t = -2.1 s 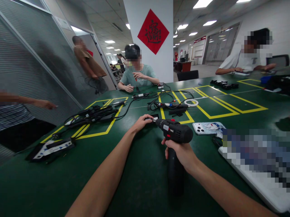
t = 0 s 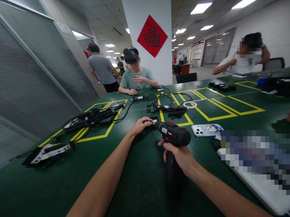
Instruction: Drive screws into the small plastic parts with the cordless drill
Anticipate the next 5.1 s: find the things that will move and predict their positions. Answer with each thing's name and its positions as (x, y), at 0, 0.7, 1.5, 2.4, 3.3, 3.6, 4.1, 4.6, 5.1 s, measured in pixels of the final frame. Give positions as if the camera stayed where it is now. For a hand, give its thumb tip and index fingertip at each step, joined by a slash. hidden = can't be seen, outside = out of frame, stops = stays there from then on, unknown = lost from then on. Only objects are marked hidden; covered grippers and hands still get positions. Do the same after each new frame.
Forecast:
right hand: (165, 145)/(161, 144) (164, 149)/(161, 148) (164, 150)/(161, 150) (164, 150)/(161, 150) (162, 149)/(159, 150) (162, 148)/(159, 150) (163, 148)/(160, 150) (163, 149)/(161, 151) (163, 148)/(161, 149)

